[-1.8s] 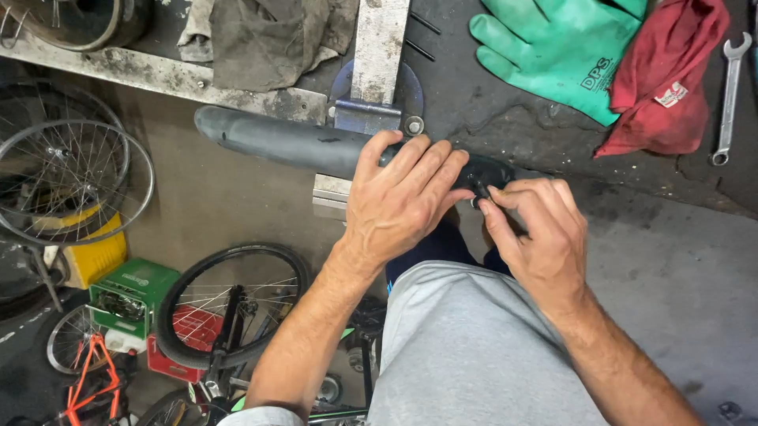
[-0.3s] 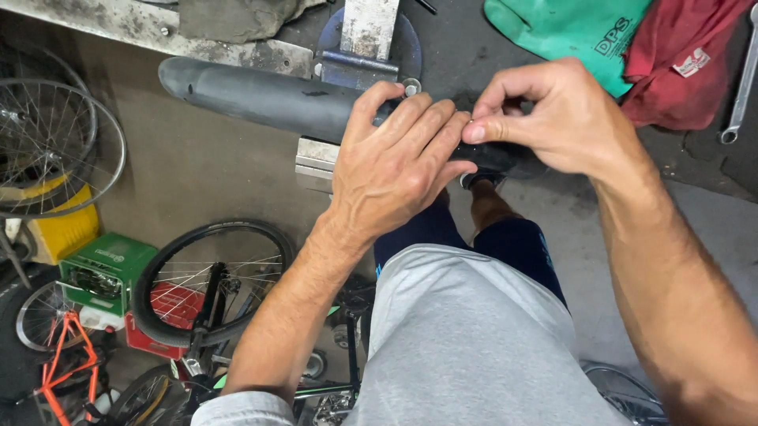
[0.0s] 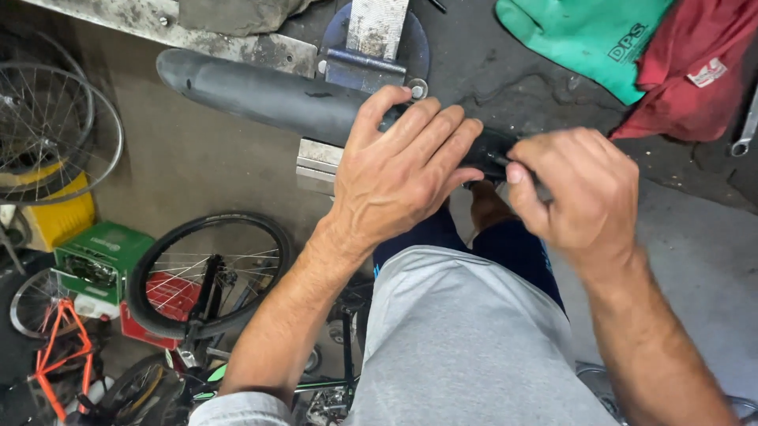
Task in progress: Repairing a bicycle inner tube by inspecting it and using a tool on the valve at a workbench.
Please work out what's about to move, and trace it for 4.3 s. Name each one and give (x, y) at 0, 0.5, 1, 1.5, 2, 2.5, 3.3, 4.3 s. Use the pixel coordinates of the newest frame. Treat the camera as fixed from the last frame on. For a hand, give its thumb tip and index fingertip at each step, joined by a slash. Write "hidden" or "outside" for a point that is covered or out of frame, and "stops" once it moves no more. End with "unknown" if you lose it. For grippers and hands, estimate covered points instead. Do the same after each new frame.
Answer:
black bicycle inner tube: (338, 114) (346, 116) (346, 117) (349, 119) (352, 122) (360, 123) (343, 128) (342, 131)
left hand: (490, 174)/(472, 121) (492, 160)/(475, 121) (493, 158)/(474, 122) (495, 162)/(468, 128) (490, 163)/(464, 130) (489, 166)/(463, 131) (485, 173)/(461, 139) (483, 172)/(460, 142)
right hand: (514, 160)/(516, 158) (495, 172)/(510, 174) (491, 174)/(502, 171) (479, 170)/(490, 166) (492, 171)/(493, 163) (509, 150)/(496, 151) (486, 155)/(489, 151) (472, 177)/(489, 175)

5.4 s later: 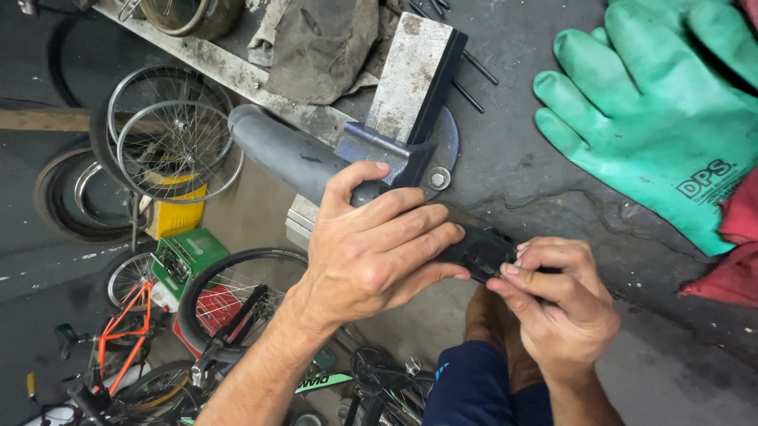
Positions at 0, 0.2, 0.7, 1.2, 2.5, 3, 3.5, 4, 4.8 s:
black bicycle inner tube: (343, 187) (344, 189) (348, 189) (355, 189) (461, 227) (373, 235) (367, 207) (377, 210) (377, 216)
left hand: (475, 268)/(455, 231) (476, 267)/(456, 229) (476, 269)/(459, 229) (477, 277)/(462, 230) (456, 231)/(455, 203) (461, 281)/(457, 263) (446, 276)/(479, 249) (459, 278)/(470, 233) (463, 277)/(472, 229)
right hand: (491, 276)/(508, 275) (491, 296)/(505, 282) (497, 295)/(512, 263) (534, 255)/(532, 244) outside outside outside outside outside

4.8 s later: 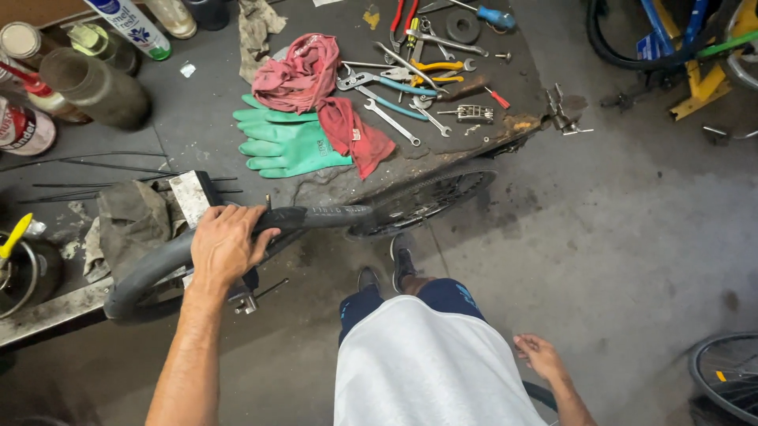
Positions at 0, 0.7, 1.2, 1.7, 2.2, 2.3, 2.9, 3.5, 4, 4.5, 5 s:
left hand: (277, 228)/(262, 211) (278, 227)/(263, 209) (278, 227)/(263, 207) (277, 228)/(263, 208) (278, 228)/(262, 208) (278, 228)/(262, 209) (277, 229)/(263, 209) (277, 232)/(263, 210) (281, 234)/(261, 205) (321, 318)/(306, 307) (364, 412)/(357, 416)
right hand: (515, 336)/(515, 338) (511, 336)/(511, 341) (508, 336)/(508, 341) (506, 334)/(510, 339) (507, 334)/(509, 339) (508, 334)/(510, 339) (508, 332)/(510, 338) (509, 328)/(511, 334) (527, 317)/(528, 324) (543, 273)/(543, 281) (521, 122)/(511, 118)

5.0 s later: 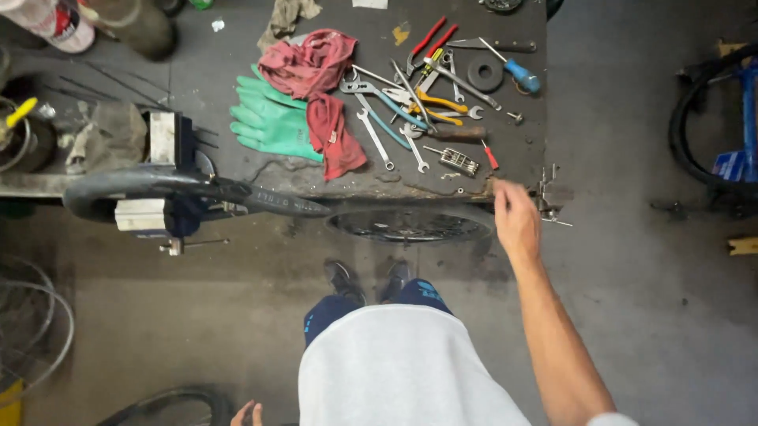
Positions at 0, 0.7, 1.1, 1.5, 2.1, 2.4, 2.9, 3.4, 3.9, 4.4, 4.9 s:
black bicycle inner tube: (184, 183) (184, 183) (174, 172) (202, 175) (205, 177) (211, 175) (184, 189) (180, 192) (169, 191) (168, 194) (169, 197)
small red-handled screwdriver: (490, 156) (480, 154) (271, 168) (239, 154) (245, 150) (243, 151) (322, 155) (433, 166) (429, 152) stops
long yellow-and-black-handled screwdriver: (430, 66) (430, 66) (430, 66) (430, 66) (430, 66) (430, 66) (430, 66) (430, 66) (430, 66) (444, 72) (440, 75)
left hand: (257, 393)/(252, 393) (186, 288)/(177, 285) (195, 170)/(197, 170) (246, 198)/(228, 183) (244, 197)/(225, 183) (246, 193)/(226, 184) (225, 198)/(218, 181) (219, 188)/(220, 167) (223, 186)/(219, 165) stops
right hand: (499, 194)/(494, 186) (482, 154)/(484, 150) (268, 167)/(273, 164) (232, 148)/(243, 154) (237, 144)/(251, 153) (234, 146)/(249, 152) (317, 154)/(324, 160) (429, 174)/(439, 169) (455, 69)/(457, 64) (435, 74)/(453, 64) (440, 66)/(453, 61)

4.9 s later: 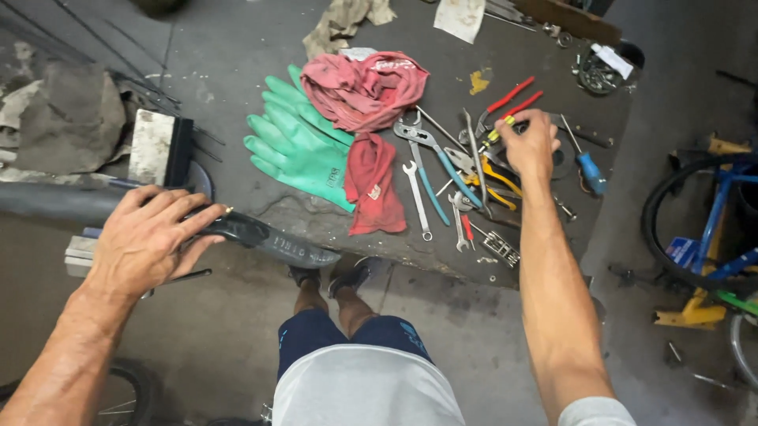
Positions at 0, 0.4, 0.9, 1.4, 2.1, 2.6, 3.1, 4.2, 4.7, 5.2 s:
black bicycle inner tube: (130, 213) (137, 208) (118, 203) (114, 210) (125, 189) (148, 177) (166, 172) (156, 174) stops
long yellow-and-black-handled screwdriver: (495, 134) (481, 121) (509, 106) (381, 225) (298, 208) (291, 160) (267, 149) (257, 151) stops
left hand: (222, 234)/(221, 208) (220, 232)/(220, 207) (219, 232)/(218, 206) (215, 240)/(211, 212) (229, 234)/(213, 211) (238, 229)/(217, 208) (235, 223)/(218, 204) (244, 225)/(218, 203) (247, 207)/(221, 204) (249, 206)/(216, 207)
right hand: (500, 125)/(514, 123) (505, 116)/(515, 114) (522, 94)/(523, 99) (389, 239)/(386, 196) (306, 238)/(304, 201) (290, 173)/(296, 168) (257, 165)/(267, 160) (252, 170)/(252, 164) (247, 174)/(251, 168) (245, 190)/(249, 177)

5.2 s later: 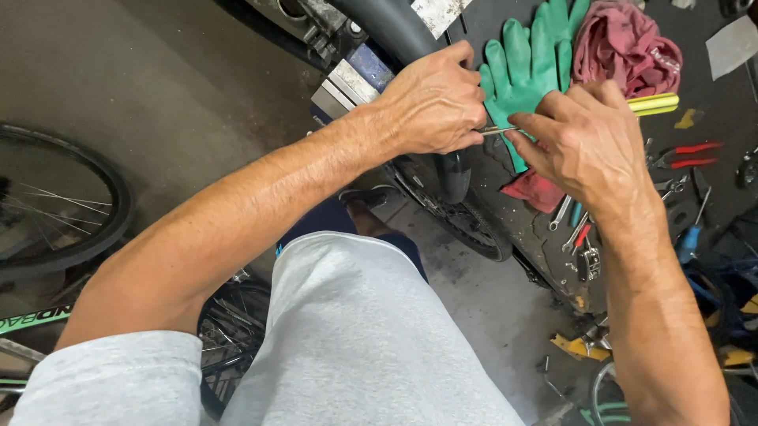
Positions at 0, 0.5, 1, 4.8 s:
black bicycle inner tube: (415, 47) (415, 47) (413, 49) (460, 144)
right hand: (505, 131)/(518, 121) (505, 133)/(514, 125) (499, 133)/(510, 126) (615, 377)/(612, 372)

